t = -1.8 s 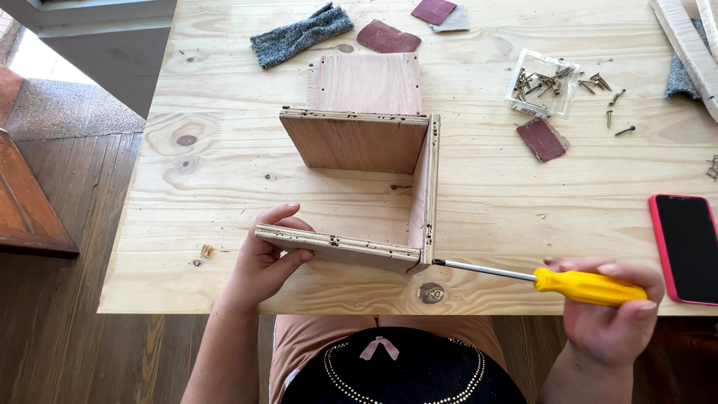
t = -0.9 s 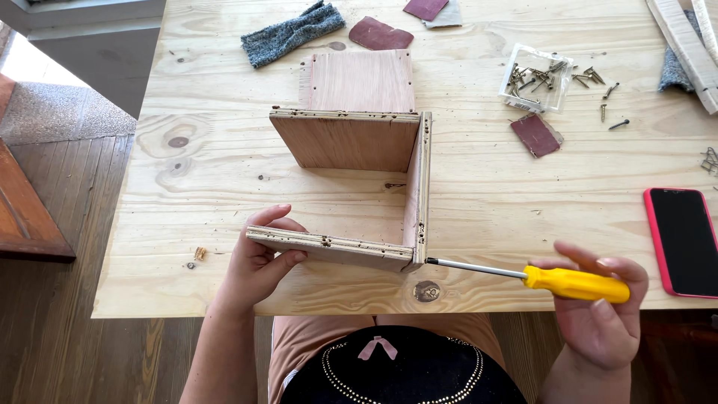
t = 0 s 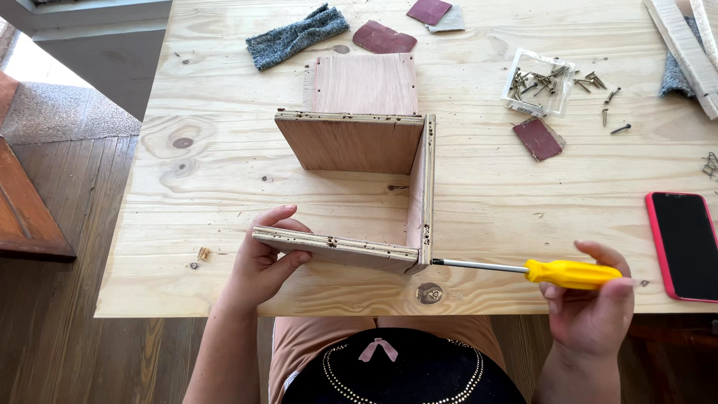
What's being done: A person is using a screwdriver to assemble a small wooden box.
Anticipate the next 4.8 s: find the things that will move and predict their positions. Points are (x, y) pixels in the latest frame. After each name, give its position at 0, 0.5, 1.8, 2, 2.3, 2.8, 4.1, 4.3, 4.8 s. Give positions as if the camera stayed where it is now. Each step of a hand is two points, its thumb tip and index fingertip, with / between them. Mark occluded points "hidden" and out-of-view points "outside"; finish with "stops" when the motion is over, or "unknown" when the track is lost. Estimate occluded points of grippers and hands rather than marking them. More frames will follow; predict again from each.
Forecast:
yellow-handled screwdriver: (531, 270) (517, 198) (489, 187) (489, 187) (489, 187) (489, 187) (489, 187) (490, 190) (512, 285)
small metal screw: hidden hidden hidden hidden (511, 122) (431, 266) (427, 271) (427, 271) (426, 265)
right hand: (628, 281)/(580, 247) (534, 237)/(543, 216) (531, 86)/(530, 84) (539, 85)/(532, 82) (513, 129)/(509, 122) (436, 270)/(438, 268) (477, 238)/(499, 214) (499, 229)/(511, 200) (557, 304)/(548, 287)

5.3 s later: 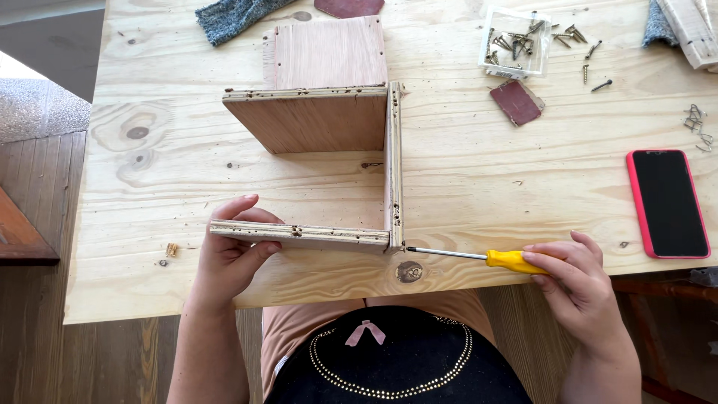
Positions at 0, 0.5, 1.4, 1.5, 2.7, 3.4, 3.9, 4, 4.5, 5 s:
yellow-handled screwdriver: (492, 258) (488, 259) (483, 261) (484, 257) (485, 253) (490, 250) (488, 252) (486, 255) (488, 257) (517, 185)
right hand: (539, 271)/(527, 258) (535, 272)/(521, 257) (527, 280)/(535, 250) (529, 275)/(539, 251) (536, 267)/(543, 241) (538, 259)/(549, 238) (530, 267)/(537, 246) (526, 268)/(533, 247) (539, 280)/(537, 251) (537, 223)/(542, 203)

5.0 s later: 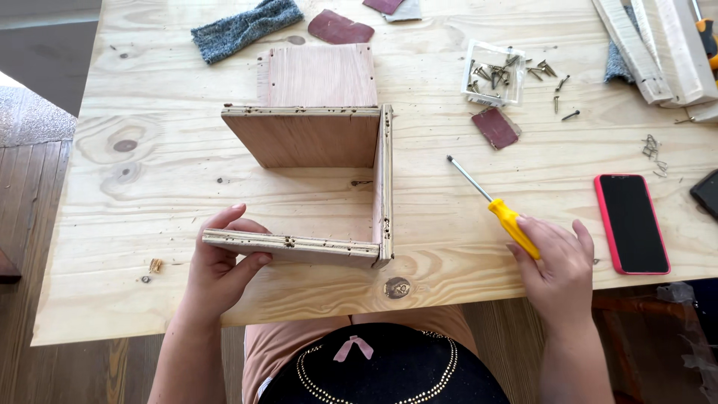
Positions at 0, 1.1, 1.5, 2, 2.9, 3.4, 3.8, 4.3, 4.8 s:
yellow-handled screwdriver: (496, 206) (478, 200) stops
right hand: (515, 242)/(519, 224) (480, 72)/(480, 72) (490, 65)/(491, 67) (491, 75)/(492, 76) (415, 262)/(411, 255) (411, 264)/(407, 262) (406, 270)/(402, 268) (404, 261)/(398, 264) (421, 257)/(424, 226)

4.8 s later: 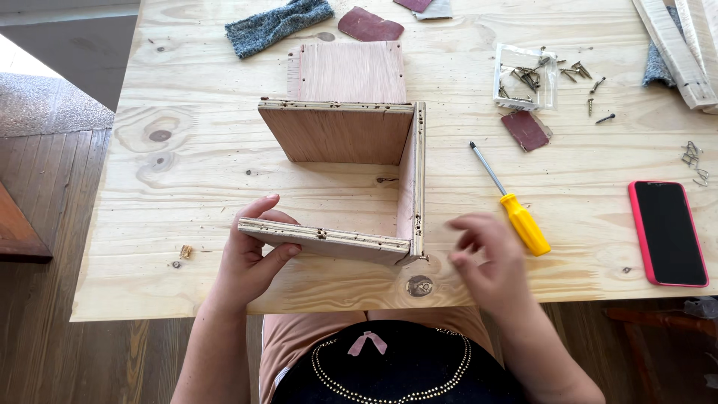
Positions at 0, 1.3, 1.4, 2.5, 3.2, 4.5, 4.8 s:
yellow-handled screwdriver: (508, 200) (510, 283) (508, 282) (513, 283) (521, 293) (512, 264) (512, 265)
right hand: (450, 254)/(452, 224) (548, 301)/(536, 282) (545, 300)/(534, 281) (552, 305)/(542, 288) (564, 331)/(566, 316) (581, 282)/(578, 249) (585, 275)/(572, 252)

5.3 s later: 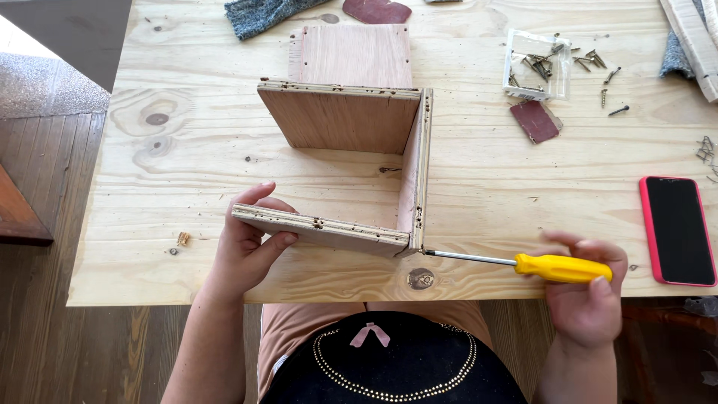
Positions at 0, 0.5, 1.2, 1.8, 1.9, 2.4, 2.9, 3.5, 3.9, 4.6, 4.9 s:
yellow-handled screwdriver: (521, 264) (517, 264) (516, 260) (519, 260) (520, 261) (518, 256) (513, 258) (510, 256) stops
left hand: (292, 235)/(269, 189) (291, 235)/(268, 190) (291, 236)/(268, 193) (291, 237)/(252, 180) (291, 237)/(251, 180) (290, 239)/(252, 184) (286, 237)/(248, 184) (284, 234)/(247, 180) (284, 229)/(260, 181) stops
right hand: (597, 278)/(584, 250) (590, 276)/(570, 259) (583, 278)/(582, 252) (587, 279)/(579, 254) (590, 281)/(579, 255) (588, 271)/(580, 250) (586, 271)/(565, 252) (579, 255)/(553, 253) (575, 251)/(550, 252) (584, 256)/(557, 253) (578, 258)/(556, 245)

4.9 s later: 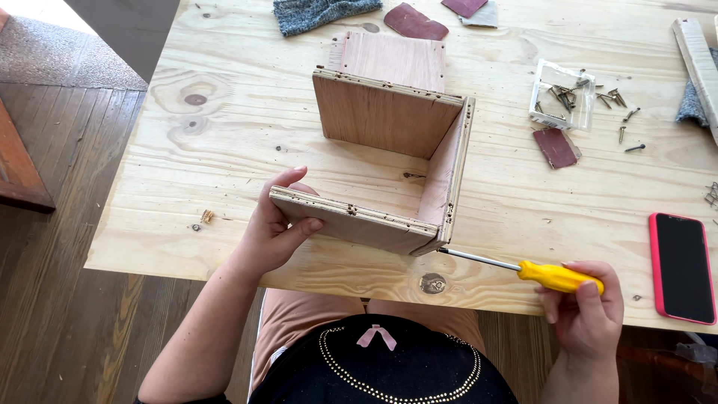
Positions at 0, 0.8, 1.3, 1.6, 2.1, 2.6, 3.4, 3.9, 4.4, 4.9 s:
yellow-handled screwdriver: (524, 269) (523, 270) (524, 267) (524, 266) (528, 266) (526, 272) (512, 263) (510, 269) (510, 264) (520, 270)
right hand: (591, 283)/(569, 269) (576, 262)/(566, 275) (577, 275)/(564, 267) (573, 266)/(564, 271) (590, 263)/(570, 277) (583, 275)/(567, 271) (568, 284)/(570, 262) (570, 279)/(553, 269) (573, 269)/(558, 258) (586, 283)/(576, 273)

